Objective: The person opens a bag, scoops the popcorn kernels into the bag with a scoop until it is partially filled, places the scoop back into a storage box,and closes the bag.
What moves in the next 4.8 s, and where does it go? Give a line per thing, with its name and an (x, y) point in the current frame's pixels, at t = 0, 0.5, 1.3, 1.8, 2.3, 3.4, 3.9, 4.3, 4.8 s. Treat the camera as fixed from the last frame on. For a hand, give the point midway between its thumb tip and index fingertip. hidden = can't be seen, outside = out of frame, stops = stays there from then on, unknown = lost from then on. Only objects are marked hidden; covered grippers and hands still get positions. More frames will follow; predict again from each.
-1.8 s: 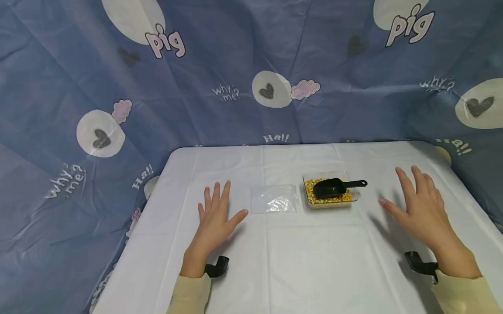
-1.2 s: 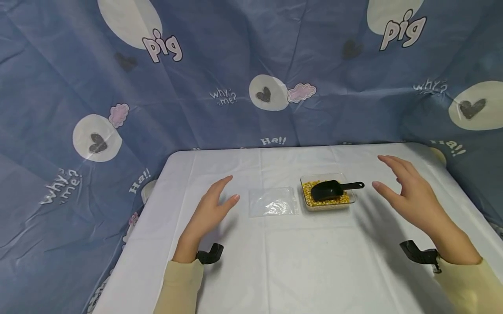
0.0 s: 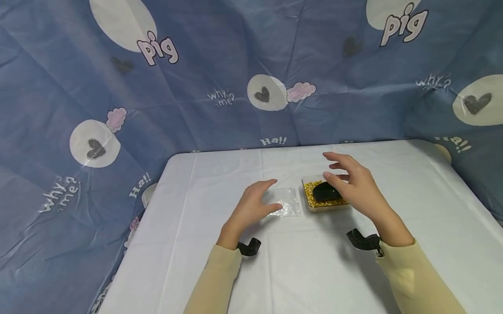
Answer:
small clear zip bag: (281, 201) (281, 201) (283, 202) (284, 195) (290, 190) (293, 192) (294, 192) (295, 194) (292, 202)
left hand: (274, 193) (276, 200) (273, 203) (276, 196) (280, 193) (285, 194) (285, 196) (286, 200) (286, 200)
right hand: (318, 164) (307, 170) (297, 179) (298, 180) (300, 180) (299, 187) (298, 187) (297, 188) (293, 192)

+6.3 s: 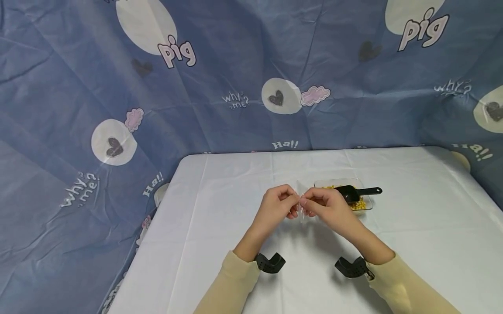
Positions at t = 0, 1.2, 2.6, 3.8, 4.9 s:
left hand: (293, 200) (294, 203) (269, 203) (275, 200) (289, 192)
right hand: (296, 204) (300, 206) (307, 200) stops

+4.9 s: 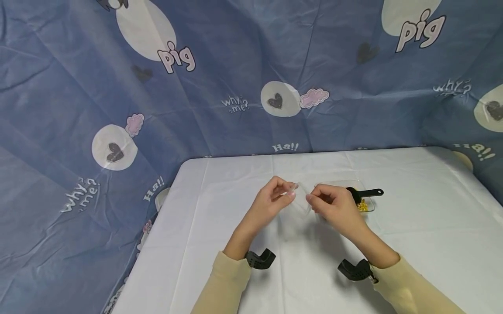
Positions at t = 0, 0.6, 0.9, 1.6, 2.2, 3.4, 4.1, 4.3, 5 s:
left hand: (289, 194) (301, 200) (302, 203) (300, 200) (298, 198) stops
right hand: (304, 201) (303, 201) (303, 202) (304, 200) (304, 200) (323, 184) (339, 179) (342, 182) (355, 188)

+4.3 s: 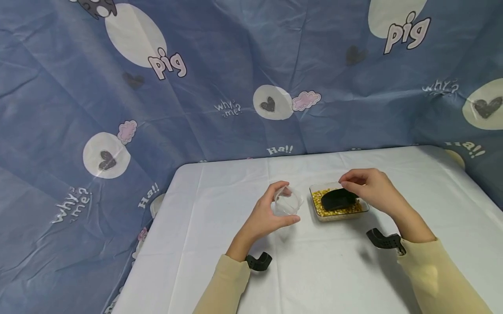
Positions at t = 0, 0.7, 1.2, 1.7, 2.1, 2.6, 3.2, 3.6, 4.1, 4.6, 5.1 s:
black plastic scoop: (343, 199) (343, 199) (343, 197) (344, 198) (346, 197) (344, 197) (338, 197) (340, 198) (344, 199) (356, 194) (361, 193)
right hand: (335, 183) (349, 189) (351, 194) (350, 195) (352, 197) (352, 199) (347, 199) (348, 200) (351, 198) (361, 192) (367, 190)

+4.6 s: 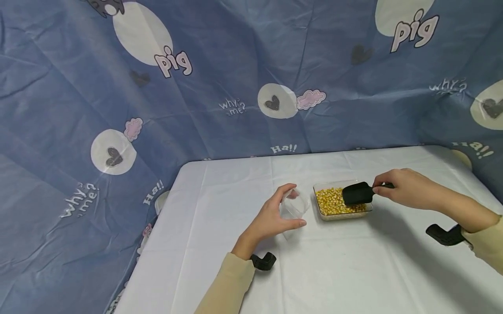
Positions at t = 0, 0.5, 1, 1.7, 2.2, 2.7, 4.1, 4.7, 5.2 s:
right hand: (366, 191) (371, 190) (371, 189) (362, 192) (361, 196) (356, 199) (365, 202) stops

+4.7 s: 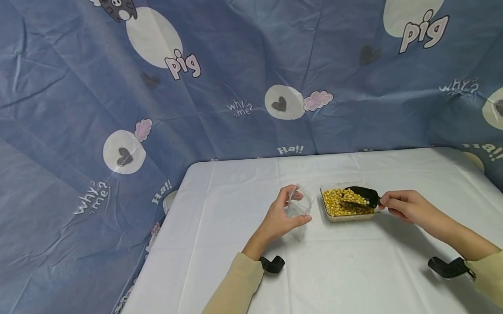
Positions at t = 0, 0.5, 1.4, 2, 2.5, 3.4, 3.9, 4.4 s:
small clear zip bag: (298, 204) (298, 204) (298, 205) (297, 205) (298, 208) (297, 213) stops
black plastic scoop: (365, 197) (363, 196) (348, 194) (333, 194) (325, 196) (315, 205) (310, 207) (306, 207)
scoopful of yellow popcorn kernels: (354, 198) (352, 196) (337, 195) (322, 194) (316, 199) (307, 209) (302, 212) (299, 212)
right hand: (375, 203) (375, 200) (359, 198) (344, 198) (336, 199) (324, 207) (315, 208) (310, 208)

